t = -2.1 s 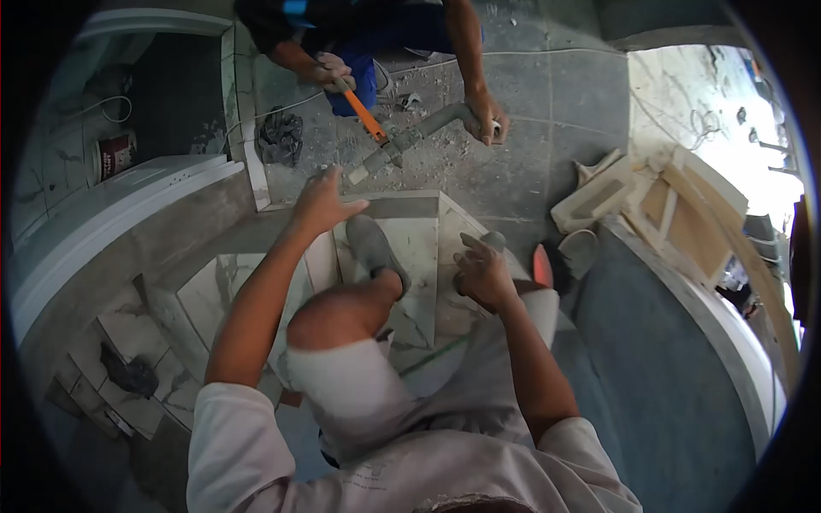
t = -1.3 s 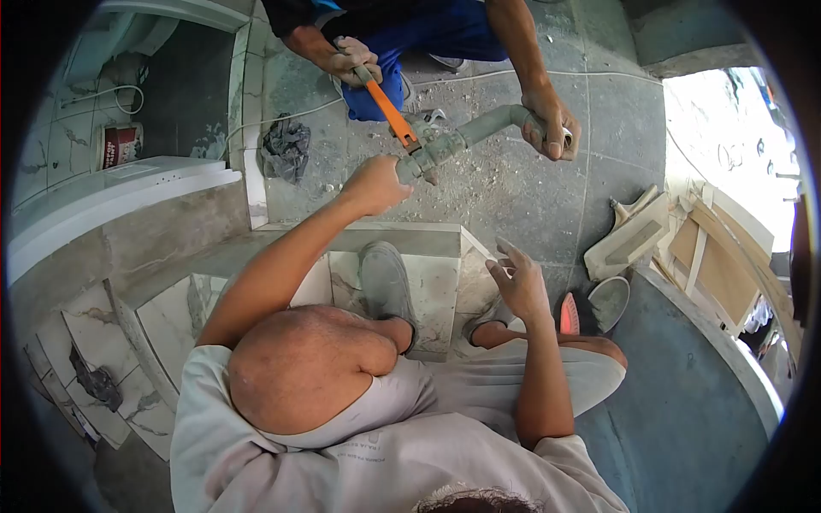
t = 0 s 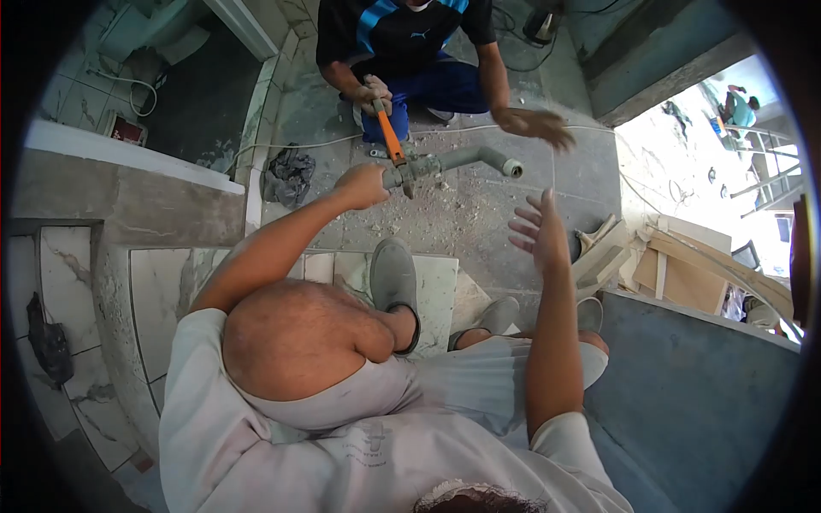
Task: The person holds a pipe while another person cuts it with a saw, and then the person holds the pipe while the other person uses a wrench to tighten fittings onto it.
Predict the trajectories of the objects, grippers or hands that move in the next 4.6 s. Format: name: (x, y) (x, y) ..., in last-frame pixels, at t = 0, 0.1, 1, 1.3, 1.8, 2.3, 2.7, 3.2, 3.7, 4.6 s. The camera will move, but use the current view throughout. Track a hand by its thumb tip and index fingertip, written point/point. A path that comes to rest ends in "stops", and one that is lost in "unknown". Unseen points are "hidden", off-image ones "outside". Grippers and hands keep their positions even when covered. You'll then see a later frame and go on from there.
grey pipe with valve and elbow: (440, 163) (436, 170) (429, 151) (427, 152) (416, 157) (416, 161) (417, 160) (418, 165) (418, 169) (425, 170)
left hand: (387, 191)/(379, 175) (382, 191)/(376, 176) (372, 189)/(371, 177) (373, 189)/(369, 177) (374, 192)/(368, 179) (373, 195)/(368, 181) (374, 194)/(367, 179) (374, 197)/(365, 182) stops
right hand: (535, 191)/(525, 196) (540, 167)/(524, 181) (465, 174)/(472, 180) (464, 175)/(468, 180) (463, 176)/(470, 177) (459, 186)/(469, 183) (461, 182)/(469, 184) (463, 184)/(474, 193) (461, 191)/(470, 193) (469, 196)/(475, 192)

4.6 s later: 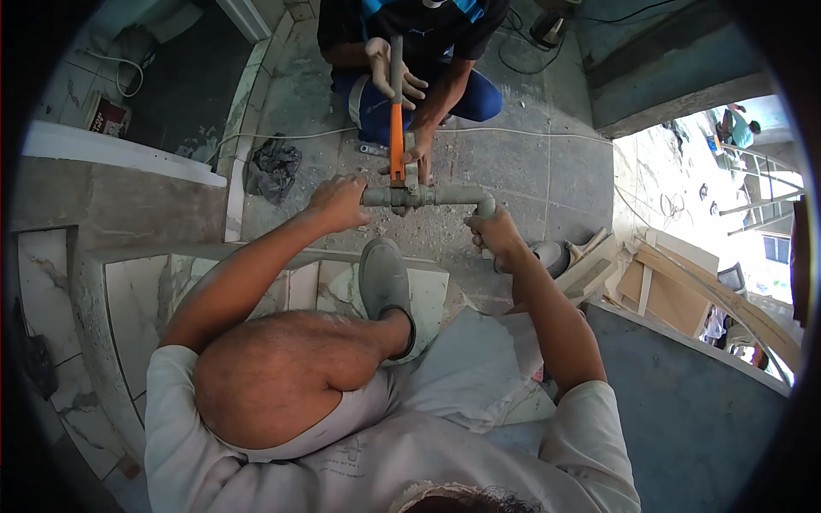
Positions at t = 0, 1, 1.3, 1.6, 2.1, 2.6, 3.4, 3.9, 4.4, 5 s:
grey pipe with valve and elbow: (427, 195) (430, 189) (430, 189) (437, 187) (443, 183) (431, 175) (428, 170) (429, 171) (427, 176) (424, 167)
left hand: (368, 215)/(360, 183) (369, 204)/(362, 182) (369, 202)/(360, 180) (407, 256)/(399, 217) (503, 206)/(499, 224) (479, 197)/(470, 206) (371, 173)/(372, 169) (379, 169)/(375, 163) (469, 183)/(475, 187) (458, 153)/(460, 152)
right hand: (468, 217)/(474, 212) (471, 212)/(476, 208) (471, 212)/(476, 211) (473, 208)/(478, 214) (466, 202)/(468, 206) (462, 199)/(463, 203) (464, 193)/(468, 193) (462, 190)/(466, 193) (462, 192)/(464, 197) (454, 186)/(456, 192)

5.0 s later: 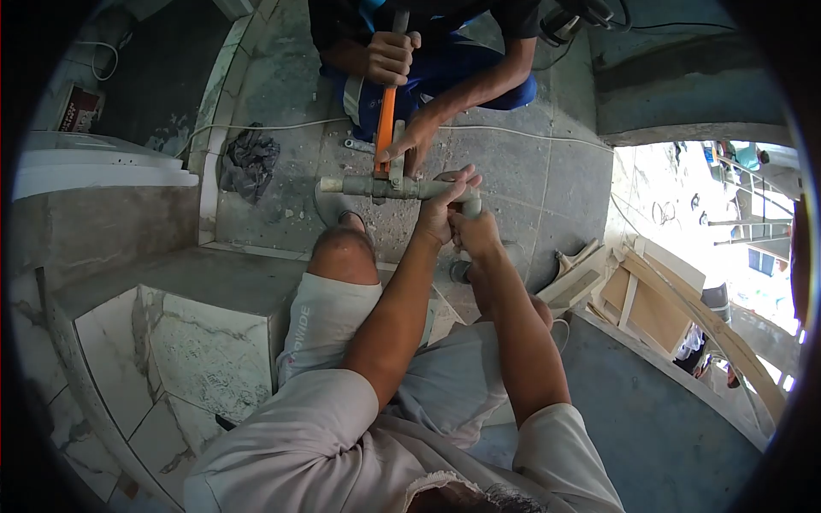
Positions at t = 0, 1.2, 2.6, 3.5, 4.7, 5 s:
left hand: (461, 178)/(463, 174) (470, 180)/(475, 186) (468, 173)/(470, 178) (469, 181)/(471, 186) (459, 192)/(458, 186) (460, 186)/(458, 184)

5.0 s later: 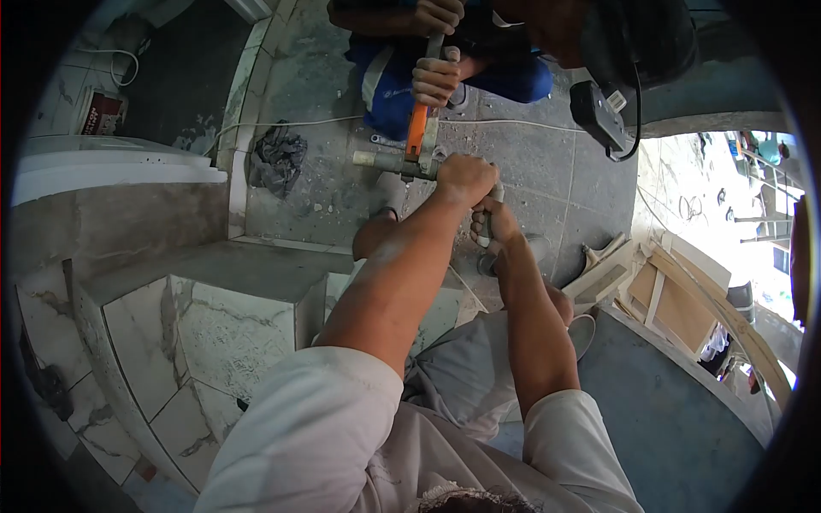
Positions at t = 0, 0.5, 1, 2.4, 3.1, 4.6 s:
left hand: (483, 176)/(481, 174) (491, 179)/(487, 176) (481, 188)/(481, 185) (459, 180)/(461, 178) (469, 171)/(468, 170) (471, 169)/(471, 166)
right hand: (477, 198)/(478, 206) (483, 202)/(484, 209) (481, 203)/(481, 209) (460, 195)/(464, 200) (468, 190)/(465, 195) (468, 189)/(468, 196)

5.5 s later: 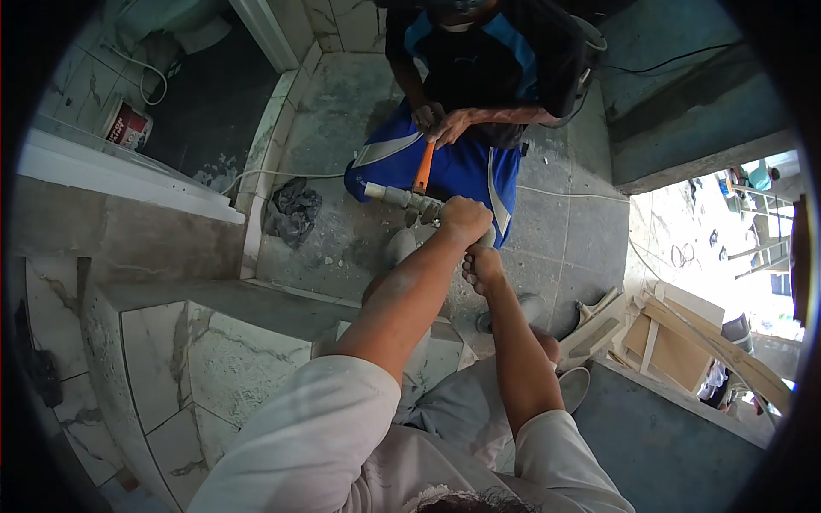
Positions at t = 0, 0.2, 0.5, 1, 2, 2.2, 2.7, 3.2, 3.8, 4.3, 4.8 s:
grey pipe with valve and elbow: (436, 210) (437, 209) (441, 215) (441, 213) (438, 227) (438, 224) (438, 226) (448, 230) (432, 221) (441, 218) (439, 215)
right hand: (466, 243)/(469, 250) (468, 243)/(471, 250) (471, 248)/(475, 254) (471, 245)/(476, 251) (470, 258)/(473, 264) (469, 255)/(472, 260) (472, 256)/(473, 262) (472, 259)/(473, 265) (465, 250)/(468, 254) stops

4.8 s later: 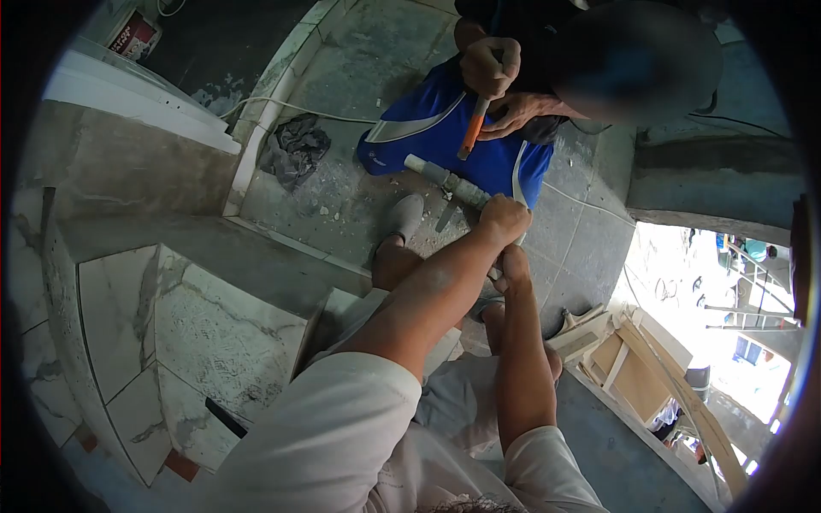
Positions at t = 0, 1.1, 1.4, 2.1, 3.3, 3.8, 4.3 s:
grey pipe with valve and elbow: (471, 194) (473, 189) (475, 195) (474, 195) (488, 192) (478, 191) (475, 186)
left hand: (516, 217)/(516, 216) (521, 216)/(518, 214) (517, 213)/(515, 213) (517, 213)/(514, 214) (516, 238)/(518, 225) (506, 280)/(503, 264) (509, 261)/(502, 243)
right hand: (497, 236)/(494, 242) (500, 237)/(496, 241) (498, 238)/(499, 243) (498, 239)/(501, 244) (499, 232)/(497, 235) (499, 230)/(489, 244) (487, 214)/(496, 198)

